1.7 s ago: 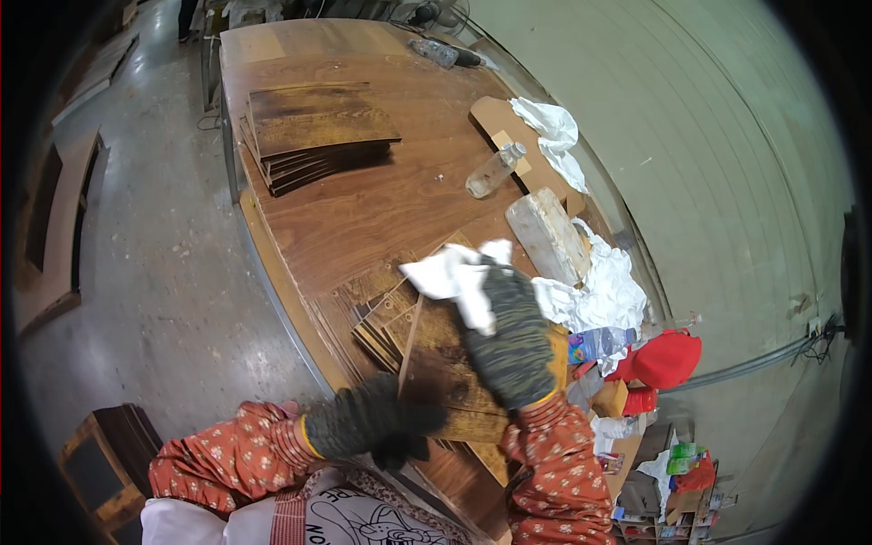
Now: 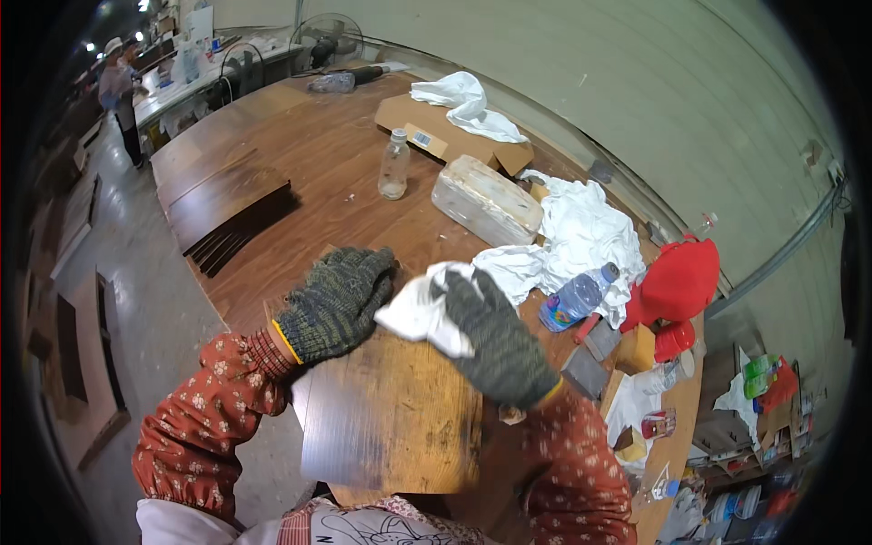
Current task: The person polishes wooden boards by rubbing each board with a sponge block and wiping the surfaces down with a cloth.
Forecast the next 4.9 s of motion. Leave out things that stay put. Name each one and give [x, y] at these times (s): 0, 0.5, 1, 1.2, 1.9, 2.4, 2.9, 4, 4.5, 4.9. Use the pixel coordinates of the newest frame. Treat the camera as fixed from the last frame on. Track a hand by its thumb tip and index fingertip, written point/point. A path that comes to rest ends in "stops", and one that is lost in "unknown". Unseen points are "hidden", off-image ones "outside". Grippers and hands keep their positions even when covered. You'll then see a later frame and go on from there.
white wiping cloth: [428, 308] [457, 292] [369, 217] [418, 237] [458, 422] [432, 480] [434, 465] [515, 459] stops
rustic brown wooden board: [391, 402] [397, 375] [392, 375] [394, 370] [388, 377] [402, 399] [388, 377] [442, 370] [377, 384] [363, 382]
left hand: [386, 288]/[387, 262] [368, 473]/[378, 429] [361, 499]/[387, 469] [368, 500]/[391, 465] [354, 478]/[368, 450] [390, 388]/[416, 349] [454, 302]/[450, 263] [429, 187]/[454, 153] [230, 217]/[249, 189] [211, 285]/[256, 283]
right hand: [448, 355]/[437, 302] [436, 326]/[427, 277] [373, 234]/[383, 225] [421, 277]/[416, 241] [494, 440]/[494, 404] [460, 502]/[469, 468] [429, 501]/[430, 464] [438, 514]/[452, 478] [478, 494]/[500, 451] [505, 472]/[503, 442]

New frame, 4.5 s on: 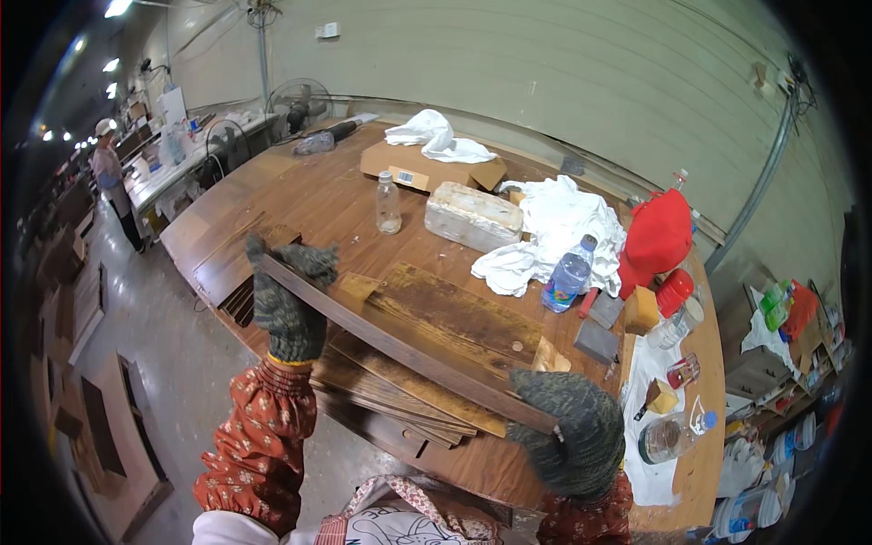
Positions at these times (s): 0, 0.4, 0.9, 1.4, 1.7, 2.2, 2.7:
rustic brown wooden board: [406, 347] [395, 358] [445, 372] [430, 361] [434, 361] stops
small yellow sponge block: [662, 396] [662, 396] [662, 396] [662, 396] [662, 396] [661, 400] [652, 382]
left hand: [271, 250]/[279, 232] [259, 309]/[296, 302] [329, 415]/[334, 409] [355, 418]/[363, 434] [356, 420]/[361, 434] [338, 428]/[349, 438] [347, 442]/[356, 419]
right hand: [507, 425]/[515, 381] [532, 417]/[521, 386] [560, 393]/[559, 372] [642, 359]/[643, 340] [673, 379]/[681, 364] [666, 401]/[667, 396] [654, 369]/[660, 354]

